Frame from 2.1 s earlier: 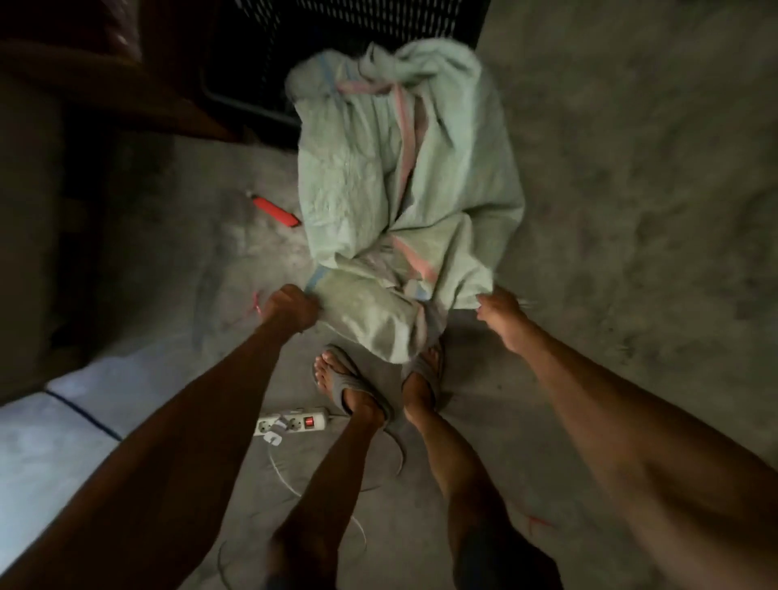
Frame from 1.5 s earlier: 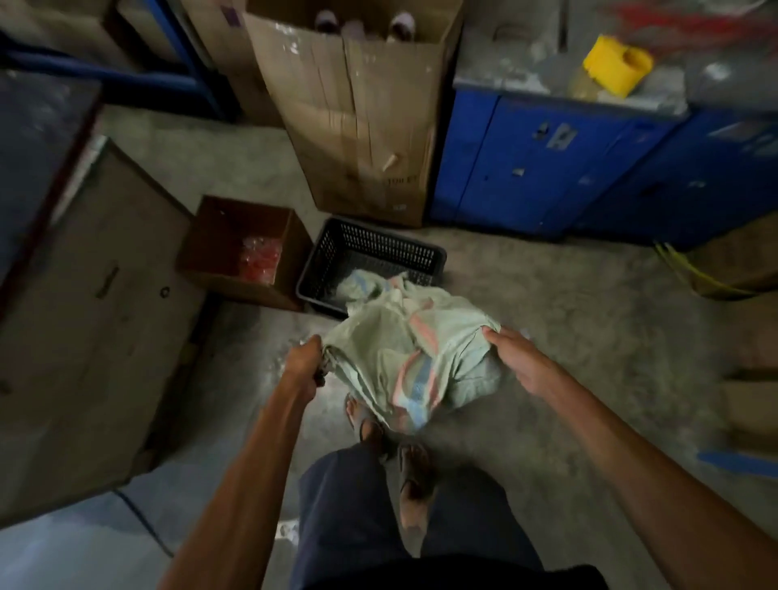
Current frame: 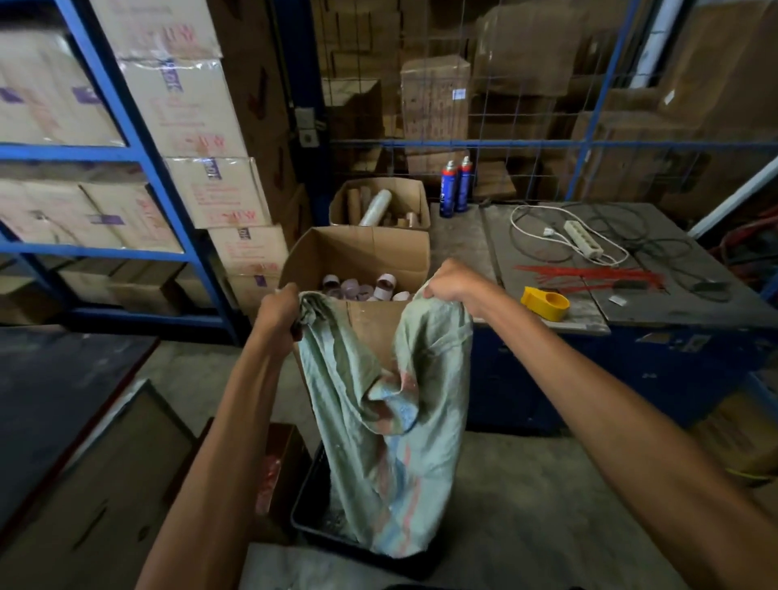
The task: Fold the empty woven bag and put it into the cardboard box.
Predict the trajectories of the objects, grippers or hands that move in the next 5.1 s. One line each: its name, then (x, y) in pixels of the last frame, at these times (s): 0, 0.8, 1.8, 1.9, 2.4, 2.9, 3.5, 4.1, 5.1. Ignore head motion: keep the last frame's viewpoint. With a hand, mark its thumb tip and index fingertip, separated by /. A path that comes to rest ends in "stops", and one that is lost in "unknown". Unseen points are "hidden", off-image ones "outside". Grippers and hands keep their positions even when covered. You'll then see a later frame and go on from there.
pale green striped woven bag: (387, 420) (359, 314) (368, 319) (361, 314) (386, 302) (384, 314) (393, 263) (296, 216) (377, 312)
left hand: (292, 291)/(303, 301) (260, 99)/(270, 129) (323, 164)/(328, 161) (313, 157)/(316, 155) (361, 186)/(338, 155) (373, 216)/(347, 183) (388, 369)/(365, 305) (284, 204)/(313, 193) (380, 349)/(314, 276)
right hand: (421, 297)/(428, 291) (372, 114)/(381, 104) (369, 150)/(417, 87) (369, 245)/(422, 171) (407, 169)/(399, 155) (398, 316)/(425, 231) (380, 246)/(385, 237) (373, 357)/(398, 251) (387, 225)/(367, 191)

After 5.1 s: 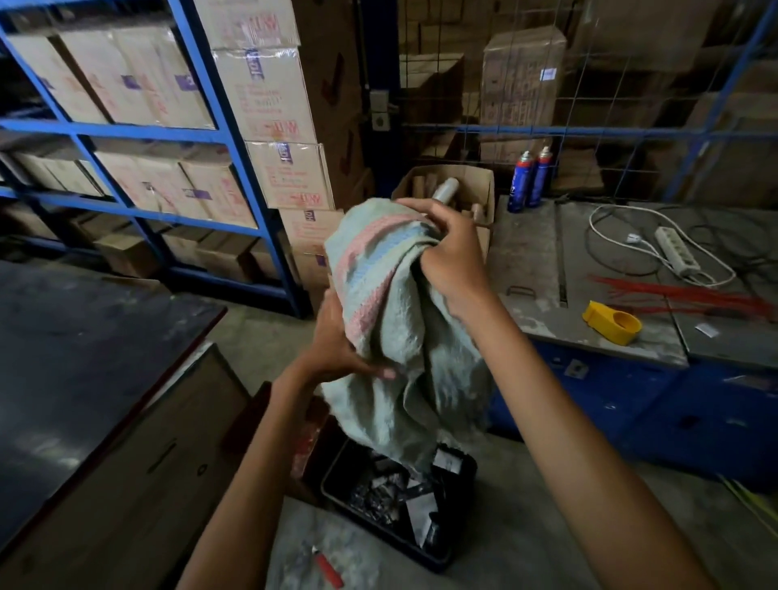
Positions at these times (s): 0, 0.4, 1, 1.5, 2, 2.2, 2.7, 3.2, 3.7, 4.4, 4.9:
pale green striped woven bag: (399, 328) (388, 340) (286, 336) (272, 336) (222, 382) (197, 390) (270, 415) (292, 435) (304, 442) (317, 422) (317, 422)
left hand: (397, 365)/(349, 280) (337, 315)/(322, 296) (225, 300)/(244, 296) (204, 424)/(165, 357) (175, 426)/(127, 404) (155, 428)/(104, 418) (214, 399)/(227, 410) (263, 426)/(253, 432) (285, 440)/(274, 440) outside outside
right hand: (415, 245)/(399, 209) (395, 286)/(401, 201) (317, 364)/(336, 298) (208, 310)/(198, 272) (148, 359)/(152, 319) (161, 391)/(180, 350) (231, 398)/(247, 372) (279, 419)/(281, 403) (295, 441)/(292, 429) (301, 566)/(302, 543) (320, 574)/(327, 551)

